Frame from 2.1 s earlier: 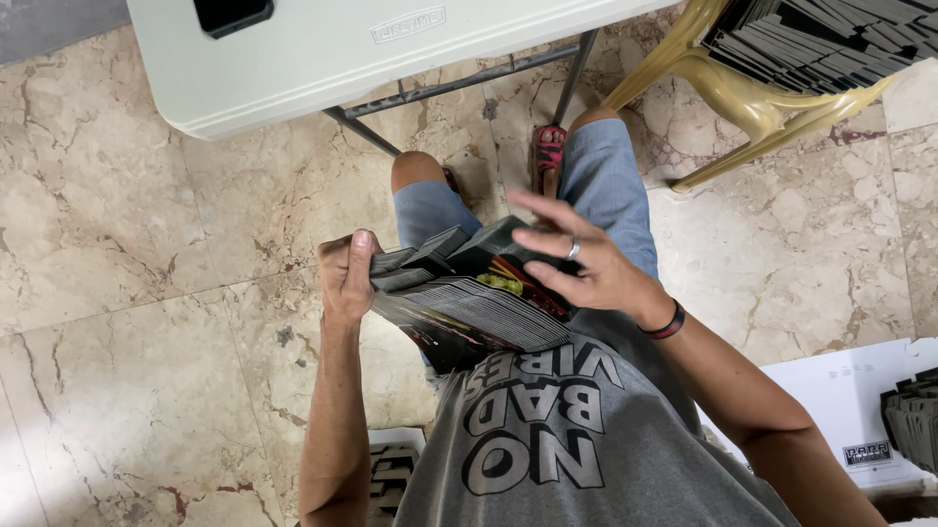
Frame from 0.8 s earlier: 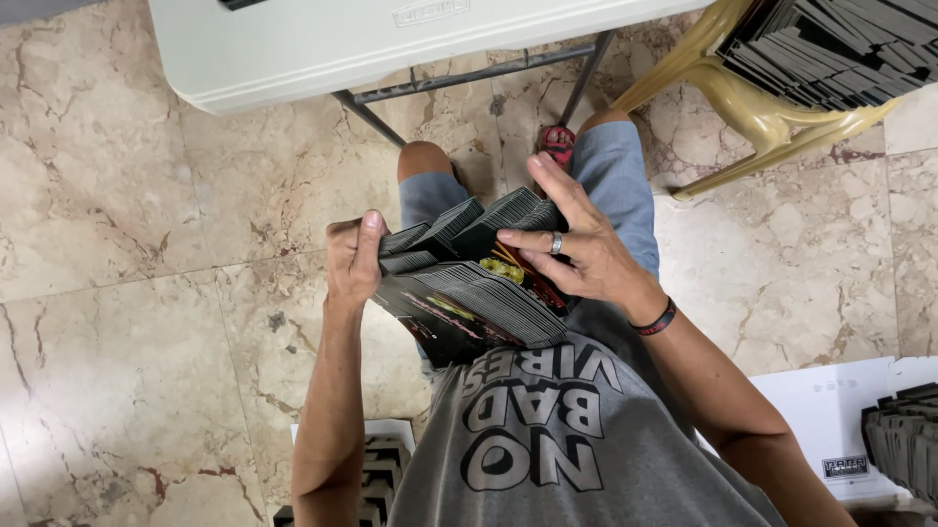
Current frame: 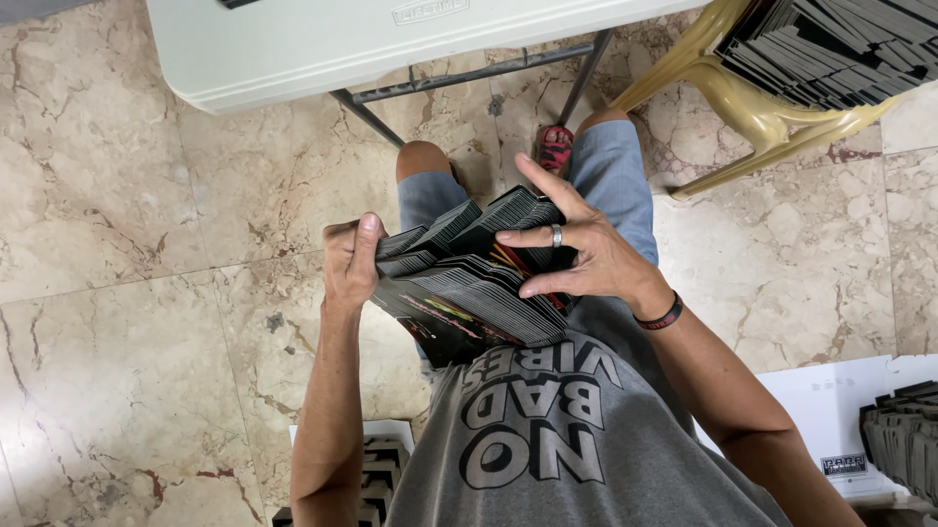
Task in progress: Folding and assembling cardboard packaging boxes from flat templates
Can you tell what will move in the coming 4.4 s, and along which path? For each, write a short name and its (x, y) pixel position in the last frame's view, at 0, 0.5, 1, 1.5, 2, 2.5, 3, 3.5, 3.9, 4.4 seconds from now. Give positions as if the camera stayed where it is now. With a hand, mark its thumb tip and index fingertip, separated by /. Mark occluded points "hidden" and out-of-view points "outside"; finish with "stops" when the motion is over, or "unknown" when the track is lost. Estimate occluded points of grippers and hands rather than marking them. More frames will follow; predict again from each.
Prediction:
right hand: (519, 294)/(502, 241) (515, 252)/(491, 245) (509, 298)/(494, 243) (510, 263)/(490, 247) (503, 305)/(487, 249) (505, 291)/(489, 251) (504, 260)/(481, 251) (499, 298)/(484, 248) (502, 268)/(483, 252) (493, 303)/(476, 256)

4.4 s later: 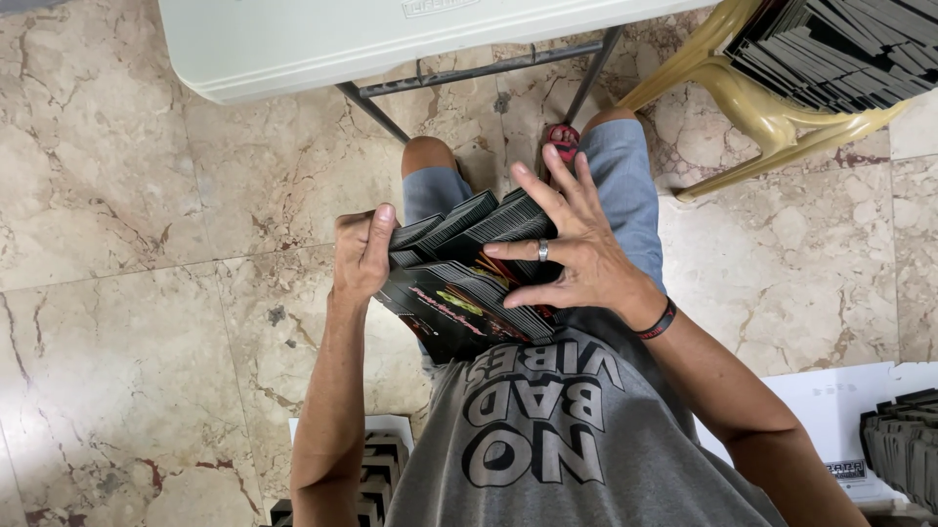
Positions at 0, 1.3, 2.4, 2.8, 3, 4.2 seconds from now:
stack of flat black printed box templates: (471, 281) (470, 279) (464, 281) (467, 277) (467, 278) (483, 253)
left hand: (383, 210)/(392, 247) (381, 211)/(395, 241) (383, 211)/(398, 239) (383, 210)/(397, 238) (383, 212)/(400, 238) (455, 176)/(451, 185)
right hand: (500, 300)/(484, 252) (494, 304)/(482, 257) (501, 276)/(480, 268) (491, 309)/(473, 262) (493, 303)/(476, 265) (512, 278)/(520, 249)

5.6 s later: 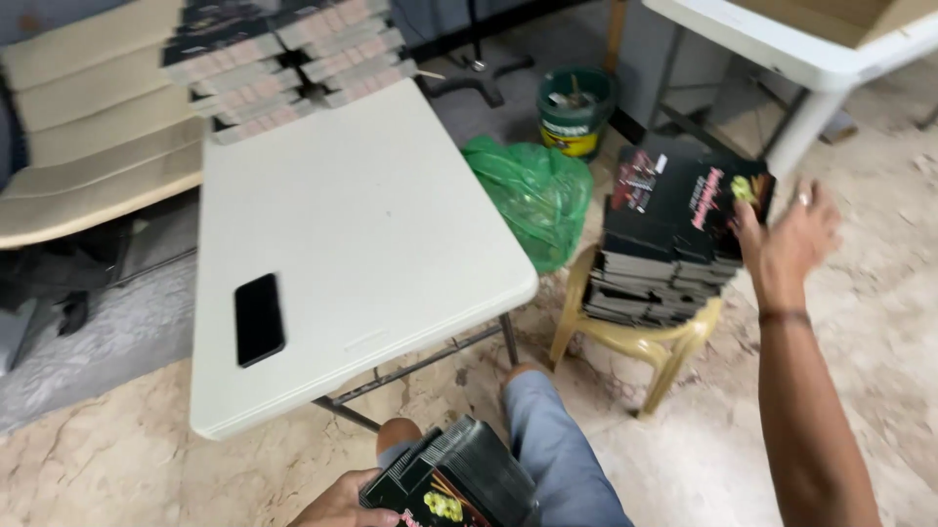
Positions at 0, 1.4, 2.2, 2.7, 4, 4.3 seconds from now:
stack of flat black printed box templates: (451, 483) (438, 233) stops
left hand: (404, 509)/(418, 480) (391, 278)/(342, 258) (386, 292)/(346, 262) (386, 292)/(347, 263) (389, 293)/(351, 265) (390, 291)/(354, 269)
right hand: (735, 205)/(789, 191) (479, 254)/(496, 209) (490, 253)/(499, 213) (492, 245)/(500, 208) stops

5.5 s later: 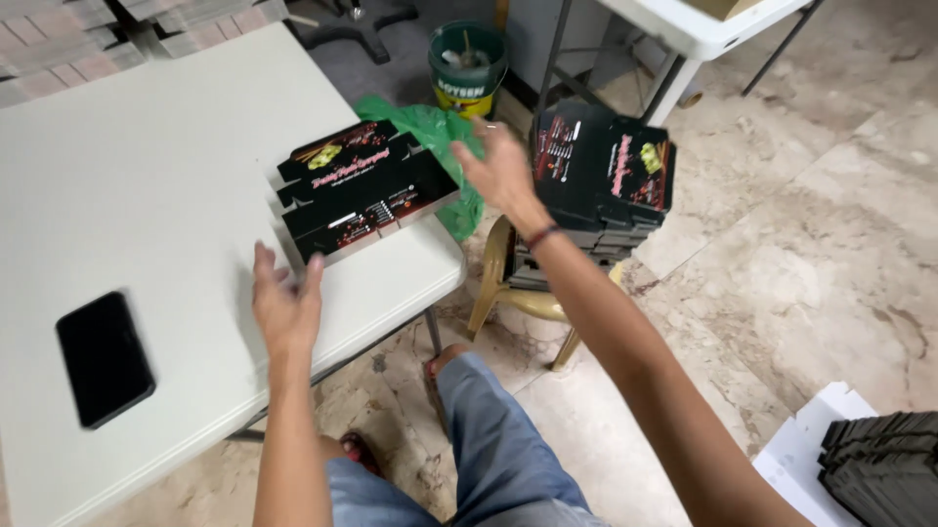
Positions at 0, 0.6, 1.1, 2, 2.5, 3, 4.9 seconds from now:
stack of flat black printed box templates: (604, 164) (596, 172) (599, 179) (434, 163) (282, 282) (286, 279) (430, 423)
left hand: (315, 266)/(259, 252) (298, 296)/(266, 276) (293, 302)/(263, 281) (240, 318)/(181, 289) (237, 327)/(177, 303) (238, 352)/(194, 313) unknown
right hand: (456, 154)/(471, 142) (620, 178)/(661, 179) (629, 189)/(664, 170) (470, 152)/(472, 124) (259, 286)/(230, 220) (316, 237)/(305, 192) (462, 416)/(512, 423)

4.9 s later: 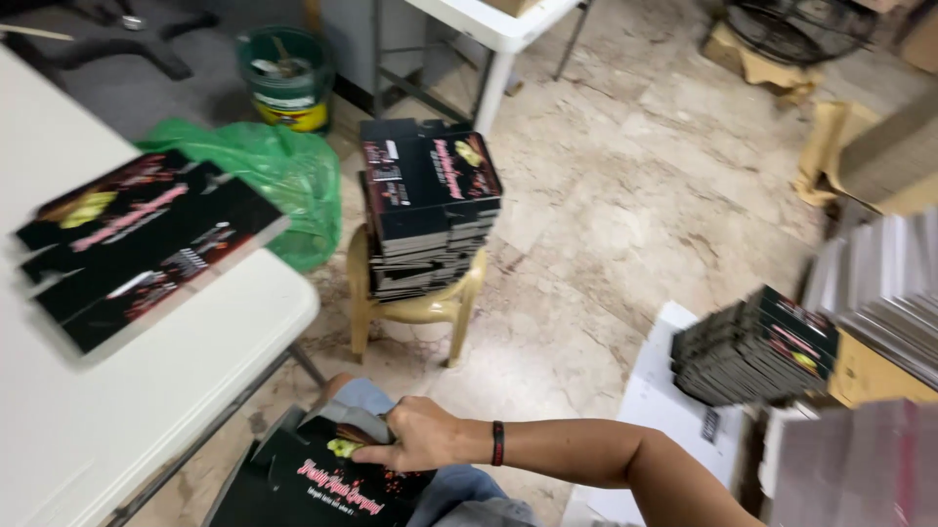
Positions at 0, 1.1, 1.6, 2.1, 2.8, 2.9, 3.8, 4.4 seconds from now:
stack of flat black printed box templates: (322, 476) (347, 505) outside outside outside outside outside outside
right hand: (356, 457)/(413, 443) (262, 498)/(264, 489) outside/(281, 517) outside/(272, 523) outside outside outside outside

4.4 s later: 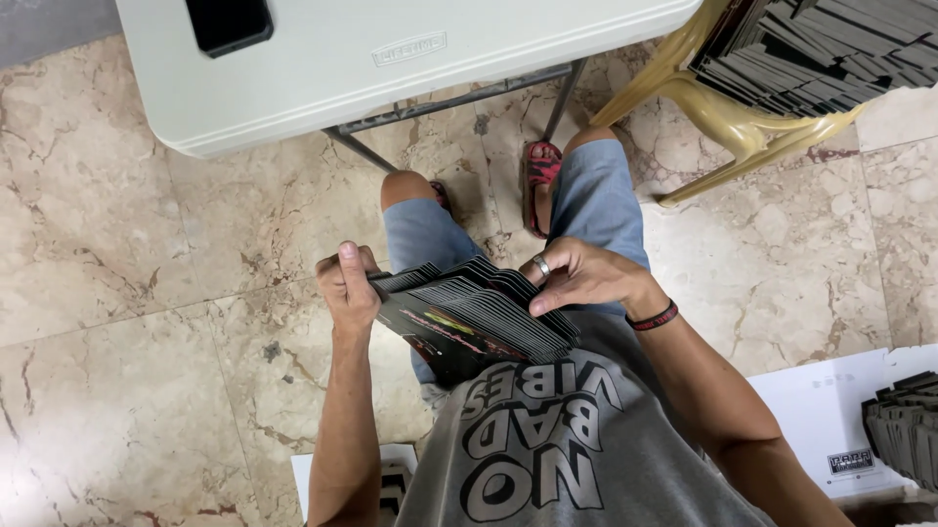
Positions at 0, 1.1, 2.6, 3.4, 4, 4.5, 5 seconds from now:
left hand: (346, 245)/(377, 287) (358, 241)/(382, 284) (370, 235)/(389, 278) (375, 234)/(393, 272) (376, 233)/(395, 266) stops
right hand: (524, 318)/(508, 306) (514, 305)/(496, 281) (507, 314)/(489, 280) (508, 275)/(482, 259) (504, 306)/(486, 262) (504, 278)/(482, 265) (498, 305)/(484, 267)

